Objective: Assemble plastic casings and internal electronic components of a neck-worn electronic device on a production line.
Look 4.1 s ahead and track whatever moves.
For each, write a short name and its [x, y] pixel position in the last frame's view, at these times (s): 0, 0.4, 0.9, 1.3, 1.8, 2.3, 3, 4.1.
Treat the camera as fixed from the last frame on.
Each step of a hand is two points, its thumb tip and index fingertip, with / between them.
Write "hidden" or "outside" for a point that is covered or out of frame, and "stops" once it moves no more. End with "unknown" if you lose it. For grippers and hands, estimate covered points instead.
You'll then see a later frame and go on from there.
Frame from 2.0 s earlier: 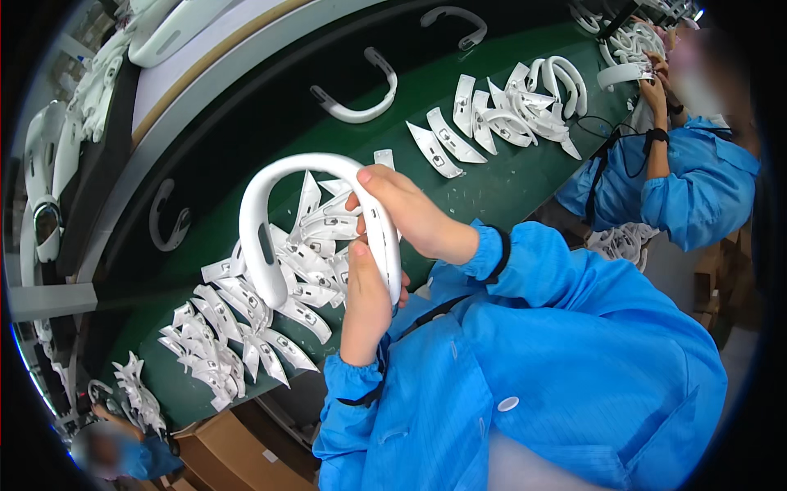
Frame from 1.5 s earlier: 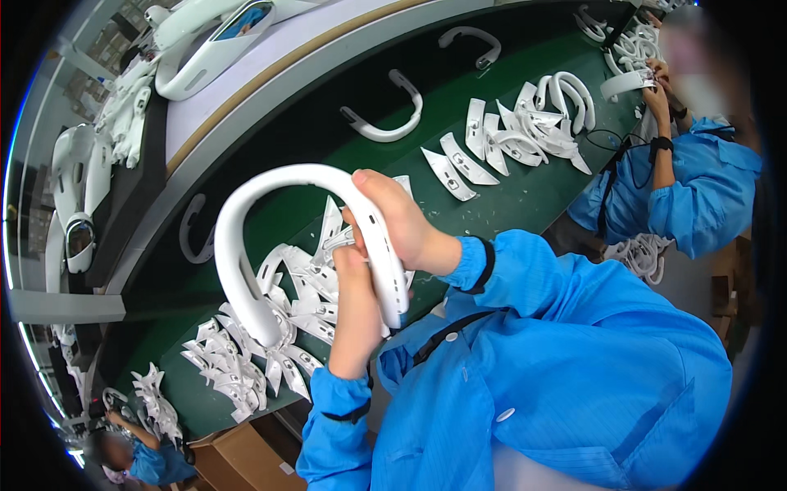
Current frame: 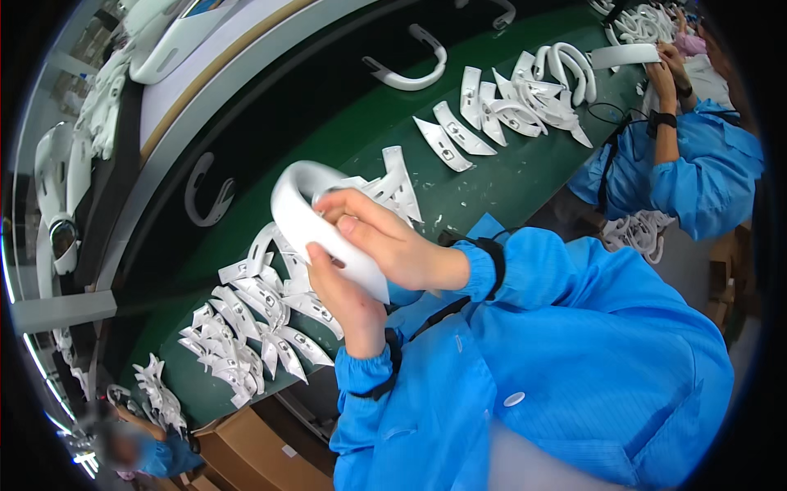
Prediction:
white U-shaped neck device: [295, 209] [311, 180] [300, 173] [302, 152] [321, 139] [347, 65] [392, 51] [392, 51]
white U-shaped neck device with circuit board: [419, 83] [419, 83] [419, 83] [419, 83] [419, 83] [419, 83] outside [206, 305]
left hand: [293, 256]/[324, 223] [278, 276]/[330, 246] [280, 275]/[322, 247] [279, 290]/[326, 245] [307, 263]/[313, 251] [341, 281]/[348, 276] [399, 187]/[393, 193] [294, 209]/[327, 194]
right hand: [344, 224]/[321, 210] [356, 282]/[328, 248] [350, 296]/[317, 253] [353, 300]/[319, 244] [368, 208]/[358, 178] [371, 97]/[370, 96] [472, 41]/[483, 45] [438, 220]/[420, 198]

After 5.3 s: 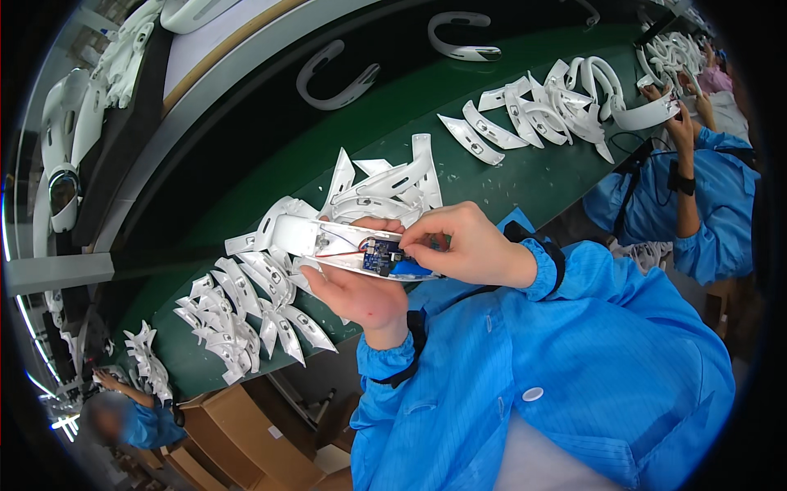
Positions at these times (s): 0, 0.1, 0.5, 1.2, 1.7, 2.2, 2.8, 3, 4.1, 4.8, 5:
white U-shaped neck device with circuit board: [322, 242] [320, 242] [302, 255] [314, 246] [315, 250] [336, 238] [365, 225] [369, 225] [385, 230] [382, 217] [386, 217]
white curved cover panel with slot: [425, 169] [425, 169] [425, 169] [425, 169] [425, 169] [425, 169] [425, 169] [425, 169] [425, 169] [437, 99] [450, 81]
left hand: [301, 268]/[328, 213] [299, 269]/[325, 213] [314, 282]/[323, 223] [297, 267]/[311, 214] [320, 266]/[325, 219] [300, 251]/[342, 213] [328, 226]/[383, 204] [334, 227]/[389, 198] [344, 248]/[418, 232] [350, 231]/[414, 222] [354, 230]/[415, 220]
right hand: [416, 252]/[408, 245] [414, 254]/[405, 248] [406, 258]/[398, 251] [457, 216]/[451, 211] [412, 249]/[407, 242] [480, 204]/[479, 202] [447, 262]/[436, 243] [442, 275]/[435, 262] [430, 148]/[420, 131] [449, 82]/[444, 75] [465, 55]/[456, 50]

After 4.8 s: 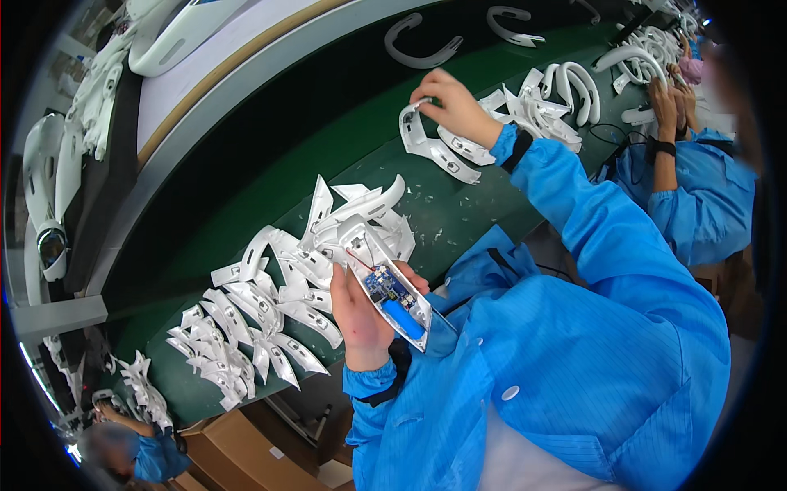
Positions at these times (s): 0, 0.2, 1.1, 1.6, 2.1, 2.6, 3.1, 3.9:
white U-shaped neck device with circuit board: [363, 248] [367, 250] [414, 273] [385, 237] [364, 217] [393, 192] stops
white curved cover panel with slot: [411, 128] [422, 111] [384, 294] [393, 294] [384, 264] [372, 266] [379, 263] [380, 273]
left hand: [332, 266]/[393, 255] [335, 266]/[393, 253] [340, 272]/[413, 255] [401, 283]/[402, 258] [389, 266]/[360, 253] [417, 305]/[351, 260] [418, 301]/[355, 262] [372, 313]/[354, 255]
right hand: [423, 107]/[418, 99] [438, 79]/[428, 74] [333, 250]/[346, 260] [367, 232]/[356, 210] [403, 242]/[372, 263] [404, 269]/[371, 262] [408, 267]/[376, 248] [413, 328]/[387, 251]

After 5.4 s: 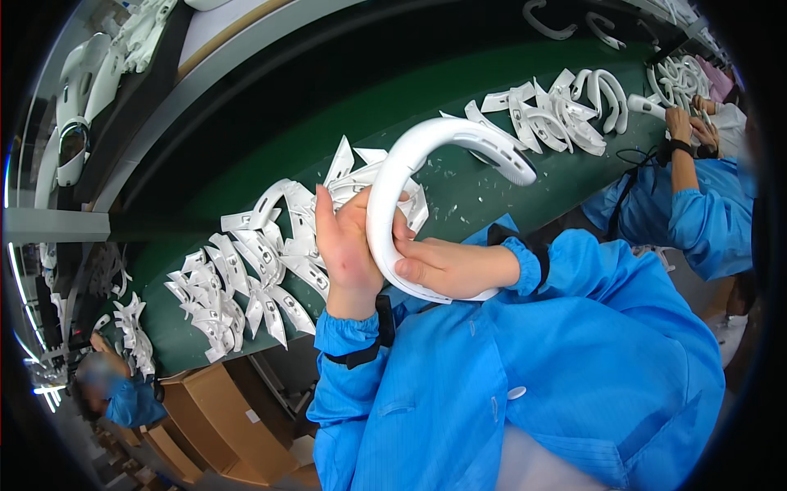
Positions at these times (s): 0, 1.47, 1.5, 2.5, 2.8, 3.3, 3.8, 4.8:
white U-shaped neck device with circuit board: [406, 150] [386, 183] [387, 183] [375, 145] [369, 147] [371, 135] [375, 147] [412, 143]
white curved cover panel with slot: [387, 260] [405, 256] [406, 257] [452, 218] [444, 217] [443, 210] [432, 211] [435, 197]
left hand: [327, 187]/[400, 201] [333, 226]/[364, 207] [334, 224]/[365, 206] [429, 218]/[443, 212] [416, 214]/[437, 205] [423, 211]/[426, 195] [407, 204]/[429, 193] [454, 241]/[450, 224]
right hand: [397, 267]/[394, 274] [425, 256]/[396, 255] [427, 256]/[398, 258] [433, 125]/[416, 166] [441, 157]/[422, 182] [440, 142]/[417, 181] [436, 166]/[417, 168] [427, 176]/[413, 173]

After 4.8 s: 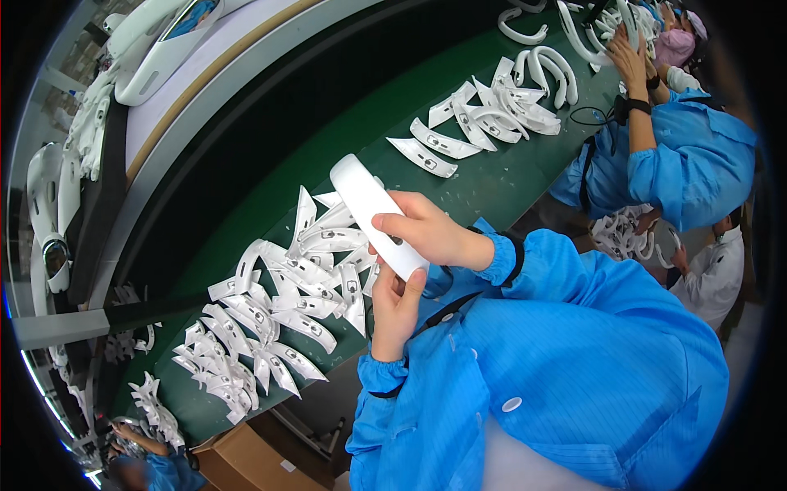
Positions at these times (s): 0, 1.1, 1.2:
white U-shaped neck device with circuit board: [357, 190] [294, 148] [293, 135]
white curved cover panel with slot: [391, 237] [332, 167] [329, 156]
left hand: [421, 273]/[414, 255] [340, 299]/[345, 289] [330, 301]/[337, 291]
right hand: [376, 222]/[364, 220] [359, 185]/[339, 158] [357, 170]/[337, 145]

